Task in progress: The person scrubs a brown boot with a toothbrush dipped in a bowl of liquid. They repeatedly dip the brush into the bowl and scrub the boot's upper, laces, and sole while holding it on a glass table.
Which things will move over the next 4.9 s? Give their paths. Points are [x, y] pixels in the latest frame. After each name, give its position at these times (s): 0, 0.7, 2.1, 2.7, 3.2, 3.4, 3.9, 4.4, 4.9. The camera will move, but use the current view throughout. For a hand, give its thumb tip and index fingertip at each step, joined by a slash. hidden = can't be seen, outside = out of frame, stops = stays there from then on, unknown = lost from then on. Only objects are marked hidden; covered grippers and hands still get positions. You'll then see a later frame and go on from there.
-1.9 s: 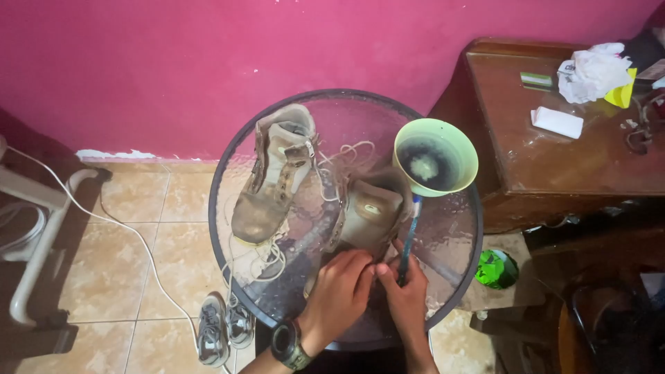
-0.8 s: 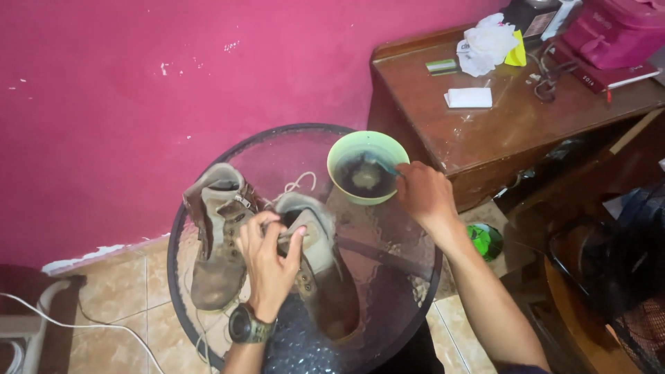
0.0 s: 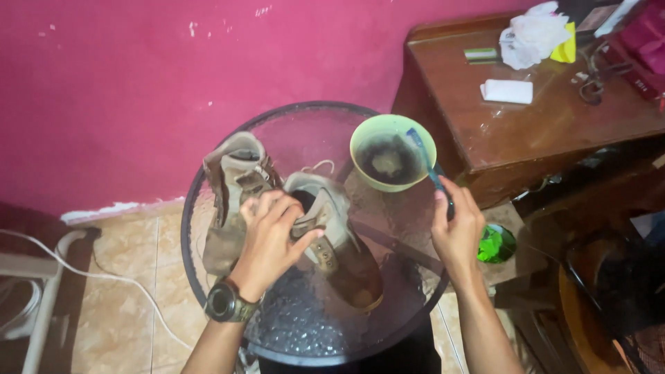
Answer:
brown boot with tan sole: [330, 241] [345, 238] [329, 244] [330, 246] [322, 246] stops
blue toothbrush: [432, 173] [441, 169] [376, 232] [376, 237] [372, 237] [387, 238] [383, 219] [392, 230] [399, 230]
left hand: [324, 232]/[299, 226] [344, 284]/[331, 228] [346, 301]/[317, 271] [345, 297]/[314, 240] [337, 289]/[320, 258] [337, 290]/[316, 246] [343, 285]/[319, 269] [333, 288]/[321, 272] [330, 289]/[315, 272]
right hand: [442, 193]/[440, 178] [449, 194]/[450, 175] [402, 259]/[384, 233] [413, 261]/[392, 239] [413, 255]/[383, 237] [411, 236]/[396, 237] [430, 246]/[392, 218] [426, 260]/[404, 233] [426, 265]/[408, 235]

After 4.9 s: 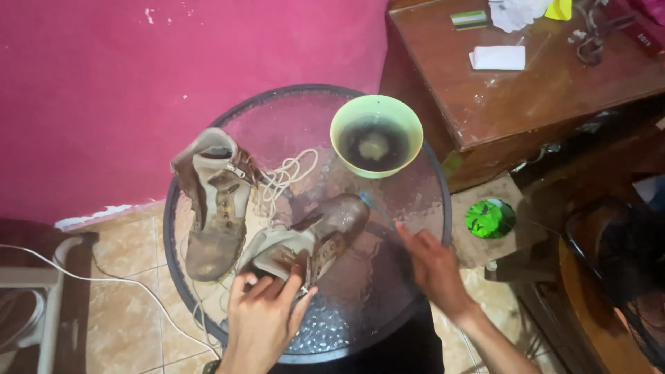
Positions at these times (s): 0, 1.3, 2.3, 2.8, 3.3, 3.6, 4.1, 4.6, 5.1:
brown boot with tan sole: [303, 249] [308, 244] [308, 243] [304, 241] [307, 241] stops
blue toothbrush: [388, 219] [356, 244] [381, 231] [373, 248] [388, 223] [377, 225] [370, 228] [359, 249] [365, 234]
right hand: [418, 253]/[398, 225] [384, 266]/[366, 242] [419, 238]/[392, 225] [398, 262]/[381, 247] [407, 248]/[395, 228] [387, 255]/[383, 235] [365, 259]/[371, 239] [350, 287]/[359, 267] [354, 266]/[364, 249]

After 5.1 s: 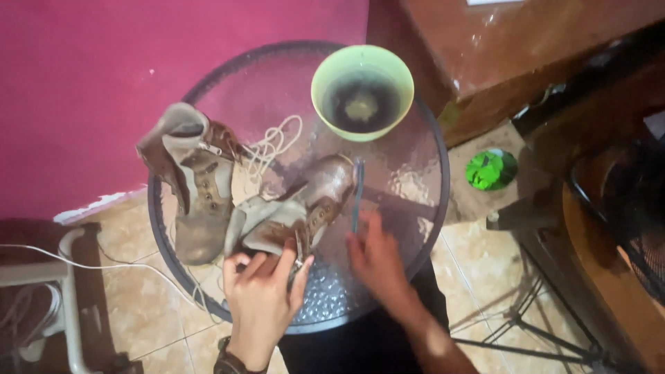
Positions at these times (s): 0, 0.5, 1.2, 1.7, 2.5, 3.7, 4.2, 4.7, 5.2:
blue toothbrush: [357, 203] [355, 214] [342, 234] [363, 207] [358, 200] [393, 151] [352, 204] [358, 200] [345, 205]
right hand: [349, 236]/[357, 218] [344, 251]/[354, 236] [335, 271]/[344, 260] [358, 240]/[365, 223] [375, 231]/[367, 209] [407, 178]/[407, 158] [376, 227]/[360, 203] [389, 221]/[363, 206] [371, 224]/[350, 202]

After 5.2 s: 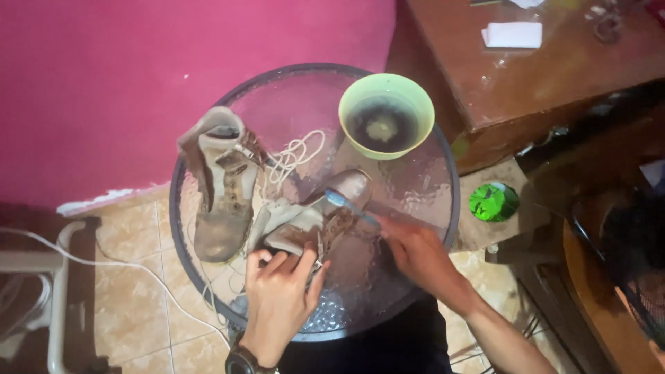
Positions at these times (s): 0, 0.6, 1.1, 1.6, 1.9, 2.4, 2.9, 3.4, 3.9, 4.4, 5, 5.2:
brown boot with tan sole: [310, 218] [312, 216] [313, 218] [313, 216] [314, 215] [317, 214] [316, 213] [317, 215] [319, 213] [321, 215] [320, 223] [320, 239]
blue toothbrush: [362, 215] [380, 197] [380, 206] [390, 212] [394, 216] [380, 216] [377, 213] [377, 208] [374, 233] [377, 212] [382, 210] [390, 220]
left hand: [326, 260]/[313, 259] [327, 260]/[316, 253] [328, 261]/[314, 258] [325, 263]/[313, 248] [327, 261]/[313, 253] [329, 261]/[316, 249] [330, 260]/[317, 259] [331, 259]/[317, 260] [331, 259]/[316, 258] [334, 260]/[316, 239] [323, 251]/[302, 250] [306, 257]/[289, 247]
right hand: [386, 236]/[367, 213] [415, 226]/[384, 195] [404, 231]/[392, 231] [403, 225]/[398, 210] [401, 246]/[398, 224] [367, 257]/[382, 220] [369, 249]/[382, 213] [371, 243]/[380, 208] [363, 268]/[378, 234] [372, 239]/[380, 215] [383, 232]/[386, 214] [400, 239]/[399, 220]

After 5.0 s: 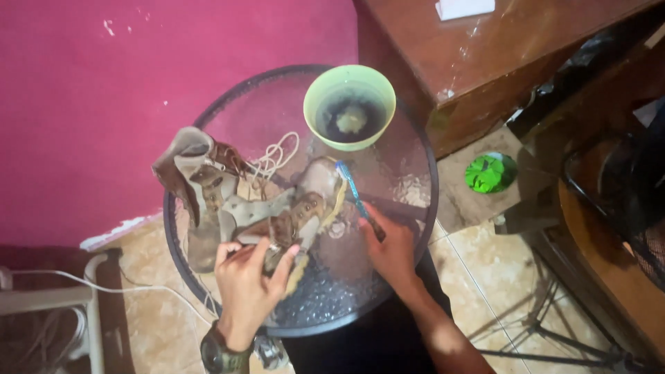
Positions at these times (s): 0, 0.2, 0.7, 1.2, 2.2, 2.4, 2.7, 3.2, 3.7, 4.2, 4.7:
brown boot with tan sole: [291, 223] [295, 239] [281, 232] [275, 234] [277, 234] [280, 234] [285, 229] [284, 234] stops
blue toothbrush: [359, 201] [364, 209] [356, 221] [362, 206] [373, 115] [383, 112] [382, 136] [385, 130] [386, 137] [384, 138] [384, 148]
left hand: [296, 250]/[279, 251] [281, 257]/[267, 250] [251, 224]/[241, 228] [229, 239]/[196, 229] [251, 265]/[239, 248] [247, 265]/[236, 247] [249, 262]/[230, 255] [249, 267]/[232, 258] [248, 267]/[238, 248] [247, 267]/[231, 261] [245, 270]/[228, 258]
right hand: [362, 222]/[365, 204] [376, 226]/[373, 208] [375, 231]/[367, 227] [377, 219]/[374, 208] [386, 116]/[397, 129] [396, 122]/[398, 118] [401, 146]/[399, 143] [402, 146]/[399, 138] [402, 148]/[400, 143] [399, 147]/[392, 141] [395, 163]/[395, 154]

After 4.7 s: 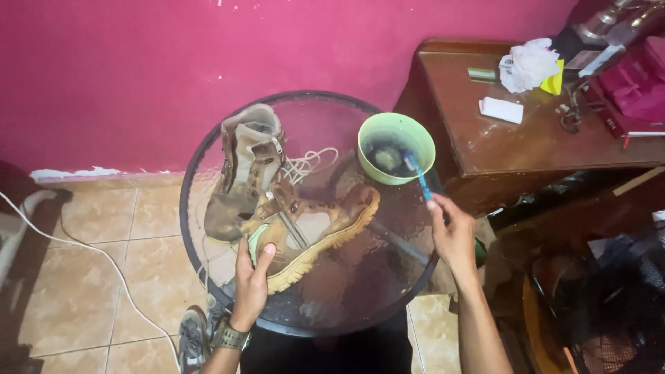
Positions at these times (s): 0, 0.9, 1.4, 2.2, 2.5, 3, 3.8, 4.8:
blue toothbrush: [424, 187] [380, 231] [378, 240] [407, 217] [378, 231] [359, 258] [345, 260] [368, 239]
left hand: [268, 246]/[244, 232] [270, 245]/[259, 225] [271, 243]/[257, 222] [270, 244]/[260, 227] [272, 239]/[259, 220] stops
right hand: [432, 202]/[429, 196] [402, 252]/[394, 245] [394, 253]/[393, 266] [417, 233]/[413, 221] [396, 256]/[386, 246] [378, 272]/[368, 266] [367, 275]/[363, 270] [379, 259]/[376, 249]

